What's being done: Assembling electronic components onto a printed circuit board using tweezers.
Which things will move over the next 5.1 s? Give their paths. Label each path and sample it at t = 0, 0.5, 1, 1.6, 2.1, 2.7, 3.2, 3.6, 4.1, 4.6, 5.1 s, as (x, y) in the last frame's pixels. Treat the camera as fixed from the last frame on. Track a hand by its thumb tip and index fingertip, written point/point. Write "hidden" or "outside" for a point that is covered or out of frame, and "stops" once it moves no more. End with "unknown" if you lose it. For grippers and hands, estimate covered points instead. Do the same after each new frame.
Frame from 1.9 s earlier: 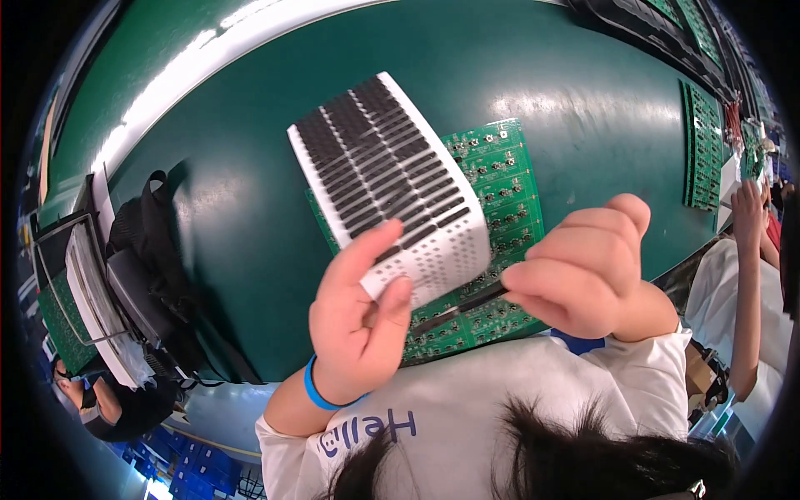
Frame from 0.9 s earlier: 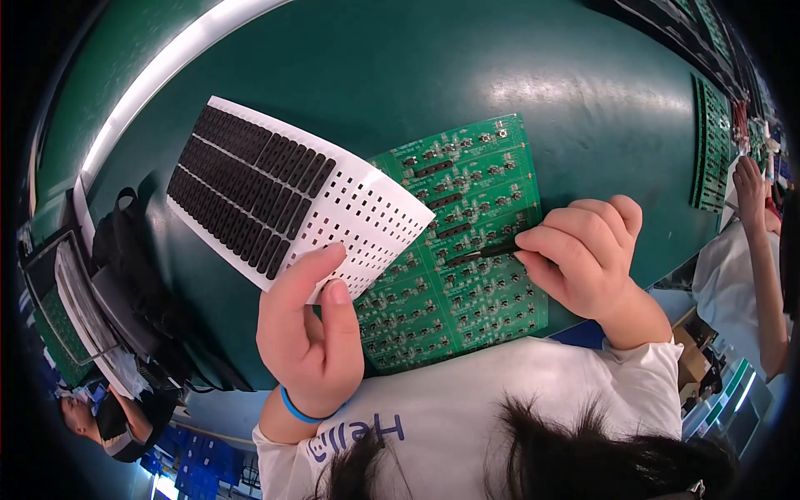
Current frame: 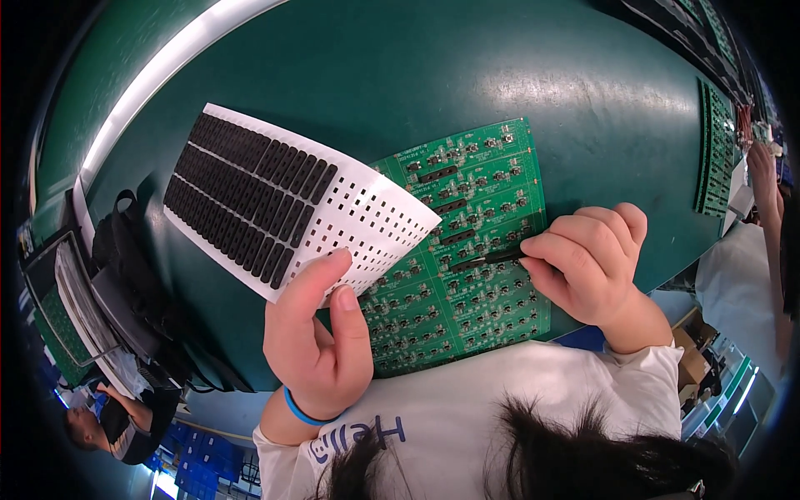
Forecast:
white sheet of black adhesive pads: (300, 206) (300, 208) (298, 208) (294, 210) (292, 208) (289, 209) (285, 218) (282, 225) (312, 255) (279, 254) (289, 236)
black tweezers: (502, 253) (502, 254) (503, 255) (507, 255) (502, 254) (503, 247) (561, 168) (680, 214) (680, 214) (594, 117) (580, 128)
left hand: (351, 290)/(341, 252) (351, 290)/(341, 254) (350, 290)/(340, 254) (346, 290)/(331, 254) stops

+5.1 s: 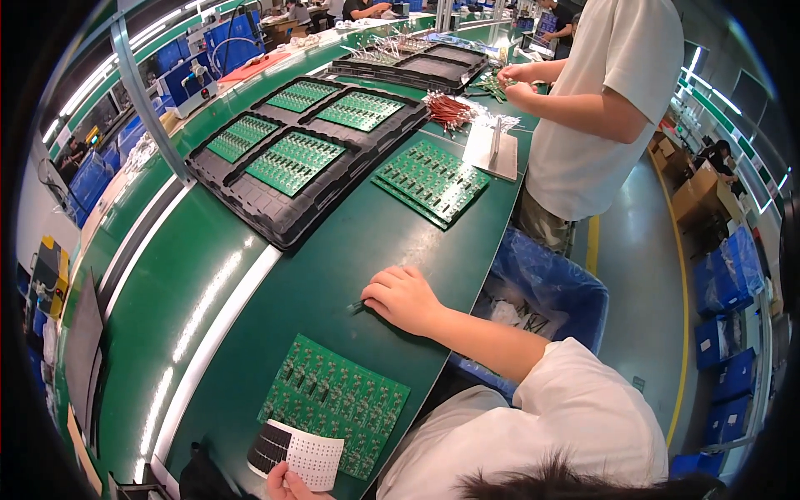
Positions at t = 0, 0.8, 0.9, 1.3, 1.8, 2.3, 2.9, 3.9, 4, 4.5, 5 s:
black tweezers: (372, 297) (368, 281) (367, 283) (364, 291) (363, 296) (364, 316) (368, 326) (376, 322) stops
left hand: (266, 471)/(243, 461) (269, 481)/(246, 473) (270, 483)/(247, 476) (275, 493)/(252, 490) (283, 499)/(260, 499) (295, 483)/(273, 485) (319, 498)/outside (308, 494)/(320, 492) (308, 494)/(320, 492) (309, 491)/(320, 488) (310, 487)/(320, 483)
right hand: (377, 301)/(376, 295) (381, 289)/(374, 277) (380, 290)/(372, 279) (375, 298)/(368, 286) (375, 303)/(368, 292) (379, 322)/(369, 311) (389, 339)/(376, 326) unknown

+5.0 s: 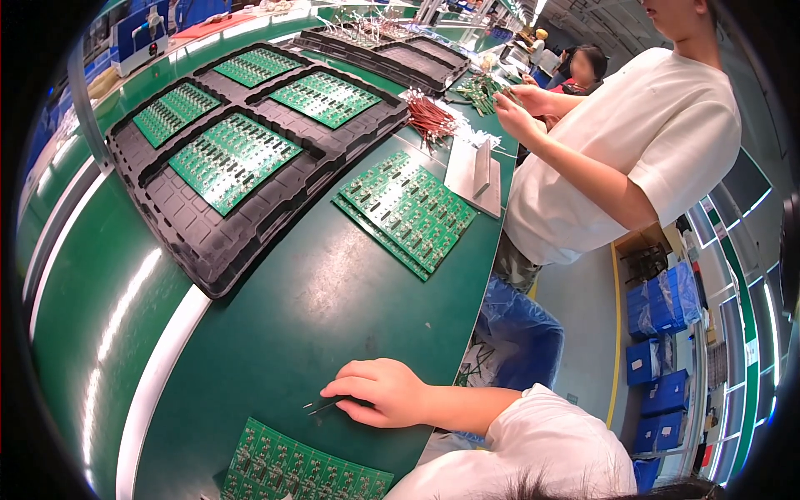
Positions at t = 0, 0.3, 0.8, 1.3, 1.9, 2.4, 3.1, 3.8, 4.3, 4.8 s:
black tweezers: (335, 400) (335, 399) (335, 398) (332, 397) (326, 394) (321, 390) (310, 376) stops
left hand: outside outside outside outside outside outside/(247, 493) outside outside outside outside

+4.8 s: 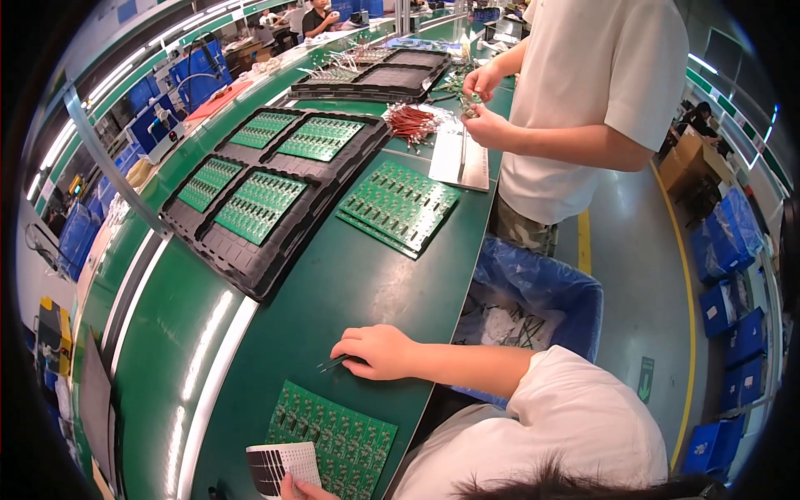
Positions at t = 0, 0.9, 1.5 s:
white sheet of black adhesive pads: (282, 466) (283, 465) (300, 477)
black tweezers: (340, 359) (341, 357) (362, 351)
left hand: (291, 484)/(278, 476) (296, 453)/(283, 443) (311, 494)/(277, 489)

